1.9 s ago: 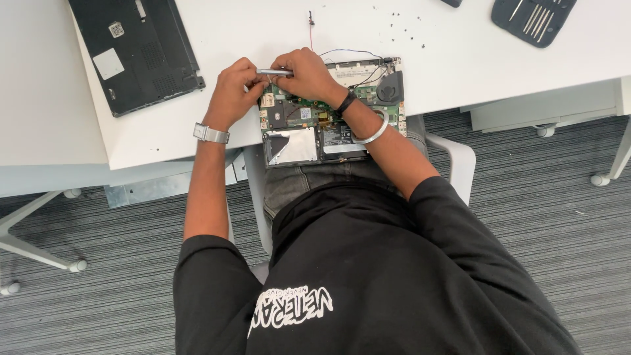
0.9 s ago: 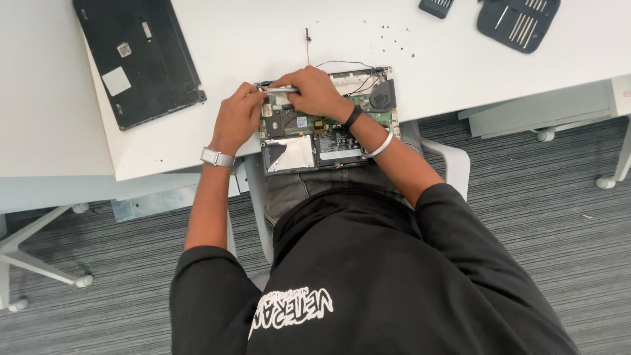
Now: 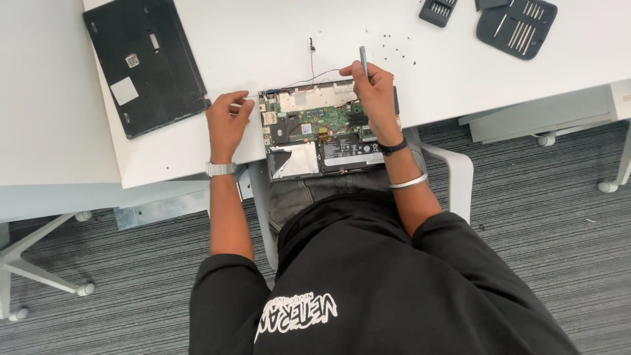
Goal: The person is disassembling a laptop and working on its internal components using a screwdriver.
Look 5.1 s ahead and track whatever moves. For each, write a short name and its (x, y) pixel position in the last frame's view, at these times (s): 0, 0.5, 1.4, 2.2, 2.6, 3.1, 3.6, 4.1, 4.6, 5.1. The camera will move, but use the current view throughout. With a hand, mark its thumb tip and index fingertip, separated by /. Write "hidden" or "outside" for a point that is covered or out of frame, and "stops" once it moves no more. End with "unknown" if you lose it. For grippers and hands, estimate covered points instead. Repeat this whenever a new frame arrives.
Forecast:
silver precision screwdriver: (364, 63) (340, 86) (338, 95) (371, 75) (390, 86) (382, 84) (388, 78) (366, 93) (374, 90) (373, 88)
open laptop with exposed motherboard: (330, 130) (330, 130) (330, 130) (330, 130) (345, 129) (344, 130) (342, 125) (334, 123) stops
left hand: (246, 99)/(245, 92) (253, 94)/(254, 90) (266, 102)/(265, 100) (275, 99)/(270, 84) (294, 93)/(291, 92) (282, 83)/(279, 86) (280, 86)/(280, 82) (276, 82)/(276, 80) (289, 88)/(286, 85) (276, 73)/(276, 72)
right hand: (353, 63)/(340, 76) (331, 86)/(324, 93) (330, 90)/(326, 91) (363, 77)/(367, 75) (378, 97)/(391, 80) (372, 91)/(385, 79) (385, 82)/(387, 69) (367, 96)/(364, 90) (368, 89)/(370, 90) (367, 90)/(371, 92)

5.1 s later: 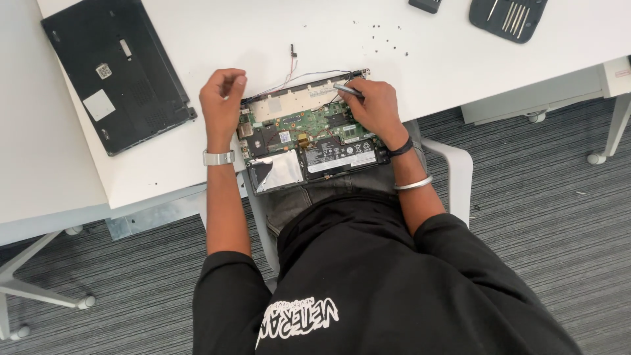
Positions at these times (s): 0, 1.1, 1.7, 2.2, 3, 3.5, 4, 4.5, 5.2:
silver precision screwdriver: (348, 90) (347, 91) (347, 94) (349, 95) (352, 92) (465, 60) (433, 63) (411, 48) (346, 83)
left hand: (245, 81)/(245, 80) (234, 112)/(231, 111) (233, 112)/(235, 107) (234, 112)/(233, 110) (233, 109)/(229, 112) (237, 115)/(235, 108) (235, 128)/(235, 113) (235, 127)/(234, 112) (285, 117)/(280, 97)
right hand: (342, 93)/(347, 93) (341, 91)/(347, 94) (340, 95)/(348, 97) (342, 96)/(348, 98) (346, 93)/(349, 96) (472, 52)/(446, 56) (430, 55)/(425, 55) (402, 41)/(404, 41) (355, 75)/(340, 82)

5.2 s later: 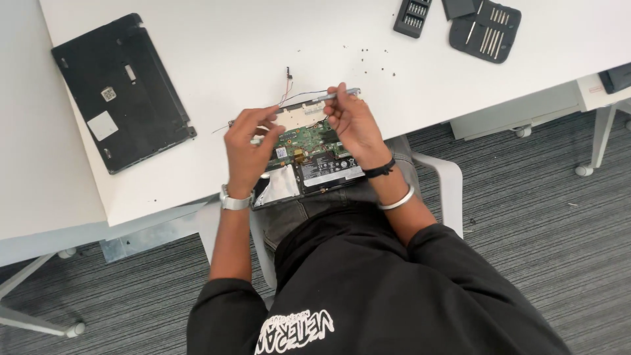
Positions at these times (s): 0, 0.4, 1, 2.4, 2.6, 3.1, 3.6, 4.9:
silver precision screwdriver: (337, 95) (303, 118) (322, 115) (274, 102) (260, 104) (249, 105) (249, 105) (228, 111)
tiny black screw: hidden hidden (288, 122) (251, 123) (242, 125) hidden hidden hidden
left hand: (280, 126)/(275, 107) (293, 127)/(293, 115) (287, 125)/(287, 114) (226, 129)/(222, 114) (228, 132)/(228, 117) (230, 131)/(230, 118) (230, 131)/(230, 117) (226, 116)/(221, 110)
right hand: (346, 87)/(332, 94) (318, 105)/(304, 115) (318, 115)/(313, 110) (269, 100)/(269, 102) (252, 105)/(253, 105) (238, 112)/(241, 109) (238, 112)/(241, 109) (230, 117)/(226, 102)

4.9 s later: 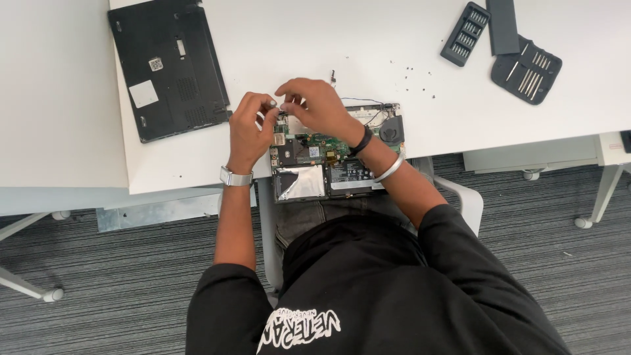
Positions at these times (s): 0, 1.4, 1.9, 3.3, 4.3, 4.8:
left hand: (277, 110)/(274, 104) (282, 114)/(283, 108) (271, 113)/(276, 108) (274, 114)/(275, 109) (281, 103)/(277, 102) (277, 118)/(298, 106)
right hand: (280, 112)/(279, 97) (272, 106)/(287, 104) (275, 117)/(280, 108) (277, 112)/(286, 108) (273, 120)/(281, 111) (279, 122)/(280, 114)

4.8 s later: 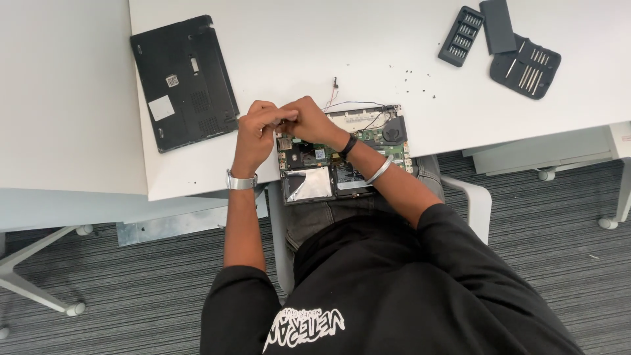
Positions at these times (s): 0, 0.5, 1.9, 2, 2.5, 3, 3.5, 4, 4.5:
silver precision screwdriver: (281, 118) (329, 85) (446, 96) (447, 95) (411, 92) (317, 95) (306, 103) stops
tiny black screw: hidden hidden hidden (426, 95) (378, 95) (293, 114) (287, 124) stops
left hand: (274, 123)/(293, 111) (278, 126)/(277, 116) (285, 133)/(283, 128) (285, 133)/(282, 126) (286, 130)/(278, 117) (279, 129)/(277, 123) (282, 132)/(281, 128) (276, 130)/(278, 124) (279, 134)/(282, 128)
right hand: (276, 128)/(277, 120) (322, 87)/(320, 85) (443, 89)/(442, 86) (443, 89)/(442, 86) (419, 85)/(410, 84) (319, 86)/(312, 91) (303, 94)/(300, 99) stops

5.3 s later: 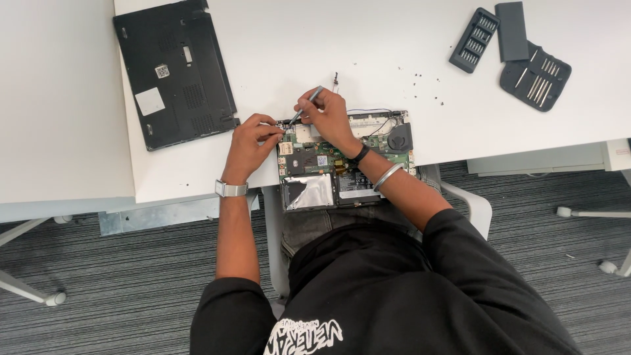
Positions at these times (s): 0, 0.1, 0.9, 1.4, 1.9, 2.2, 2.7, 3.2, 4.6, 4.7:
silver precision screwdriver: (307, 105) (305, 105) (299, 108) (291, 113) (293, 108) (289, 111) (287, 114) (286, 112) (430, 89) (472, 92)
left hand: (280, 135)/(283, 129) (280, 135)/(283, 130) (281, 134)/(283, 129) (294, 110)/(285, 96) (287, 105)/(281, 97) (287, 114)/(291, 100) (283, 118)/(287, 110) (285, 116)/(286, 110) (288, 138)/(290, 132) (287, 138)/(288, 133)
right hand: (301, 100)/(300, 101) (298, 104)/(298, 104) (288, 113)/(291, 112) (284, 120)/(293, 116) (301, 104)/(287, 92) (294, 113)/(290, 111) (285, 121)/(285, 109) (283, 119)/(286, 110) (445, 81)/(428, 77) (488, 85)/(468, 82)

